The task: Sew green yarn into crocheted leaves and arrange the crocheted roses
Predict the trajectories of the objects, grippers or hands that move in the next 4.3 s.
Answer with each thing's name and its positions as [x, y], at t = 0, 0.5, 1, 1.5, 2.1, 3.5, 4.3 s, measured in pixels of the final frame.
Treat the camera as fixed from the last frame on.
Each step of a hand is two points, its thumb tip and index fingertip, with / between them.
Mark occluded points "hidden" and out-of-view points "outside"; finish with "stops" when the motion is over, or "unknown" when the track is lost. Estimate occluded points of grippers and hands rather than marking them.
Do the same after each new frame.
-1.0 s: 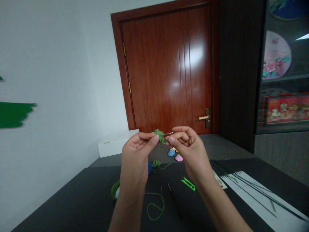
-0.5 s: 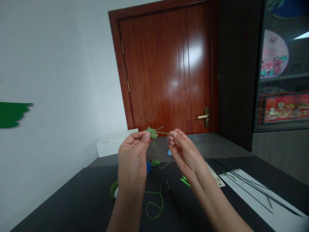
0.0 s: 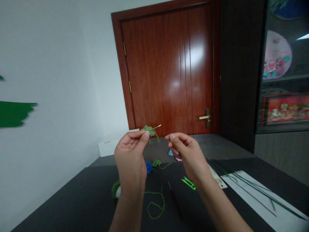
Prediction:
green crocheted leaf with yarn tail: [149, 131] [148, 131] [157, 134] [156, 133] [159, 134] stops
metal yarn needle: [156, 127] [156, 127] [166, 131] [164, 129] [168, 131] [169, 133] [169, 133]
left hand: [150, 133]/[144, 134] [150, 133]/[145, 134] [158, 136]/[153, 136] [157, 135]/[151, 134] [160, 136]/[154, 136] stops
right hand: [170, 134]/[166, 138] [165, 137]/[168, 142] [175, 130]/[175, 135] [172, 132]/[174, 131] [170, 133]/[169, 134] [171, 132]/[171, 138] [171, 134]/[171, 138]

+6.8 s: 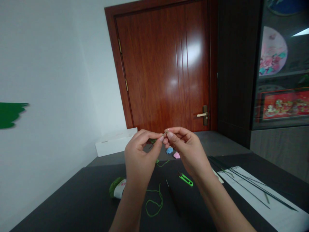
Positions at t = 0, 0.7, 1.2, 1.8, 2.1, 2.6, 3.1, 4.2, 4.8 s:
metal yarn needle: [164, 134] [166, 134] [163, 131] [158, 129] [159, 130] [163, 131] [165, 131] [168, 132] [168, 133]
left hand: [163, 139]/[165, 139] [163, 139]/[164, 136] [163, 135]/[163, 137] [160, 133]/[159, 137] [160, 134]/[158, 138] [165, 135]/[165, 139] [167, 136]/[167, 140] stops
right hand: [167, 132]/[166, 133] [164, 139]/[169, 132] [162, 139]/[166, 139] [160, 138]/[165, 140] [161, 137]/[165, 140] [167, 132]/[168, 135] [167, 132]/[169, 137] [170, 134]/[171, 137] [170, 134]/[172, 138]

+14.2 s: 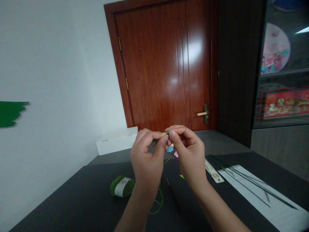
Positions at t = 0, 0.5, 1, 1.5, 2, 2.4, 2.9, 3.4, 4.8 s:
green crocheted leaf with yarn tail: [155, 141] [154, 141] [155, 141] [155, 140] [156, 137] [158, 134] [156, 132] [155, 132] [154, 140]
right hand: [170, 131]/[169, 135] [167, 133]/[168, 131] [169, 131]/[170, 133] [170, 131]/[170, 135] [169, 132]/[169, 134] [169, 133]/[170, 134] [165, 136]/[168, 128] [168, 132]/[169, 133] [168, 132]/[167, 133]

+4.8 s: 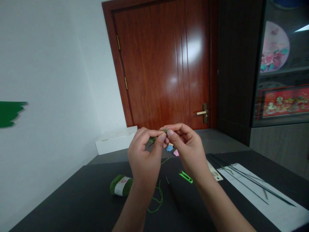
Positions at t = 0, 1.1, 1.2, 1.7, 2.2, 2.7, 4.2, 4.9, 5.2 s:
green crocheted leaf with yarn tail: [153, 139] [153, 140] [153, 140] [153, 140] [152, 140] [152, 140] [152, 140] [158, 134] [154, 139]
metal yarn needle: [166, 132] [166, 132] [166, 132] [166, 132] [165, 132] [165, 132] [166, 132] [171, 135] [169, 130]
right hand: [167, 130]/[166, 132] [166, 130]/[169, 135] [166, 130]/[169, 136] [167, 131]/[166, 134] [164, 132]/[167, 130] [166, 132]/[169, 134] [167, 131]/[169, 132] [175, 124]/[168, 121] [173, 127]/[174, 124]

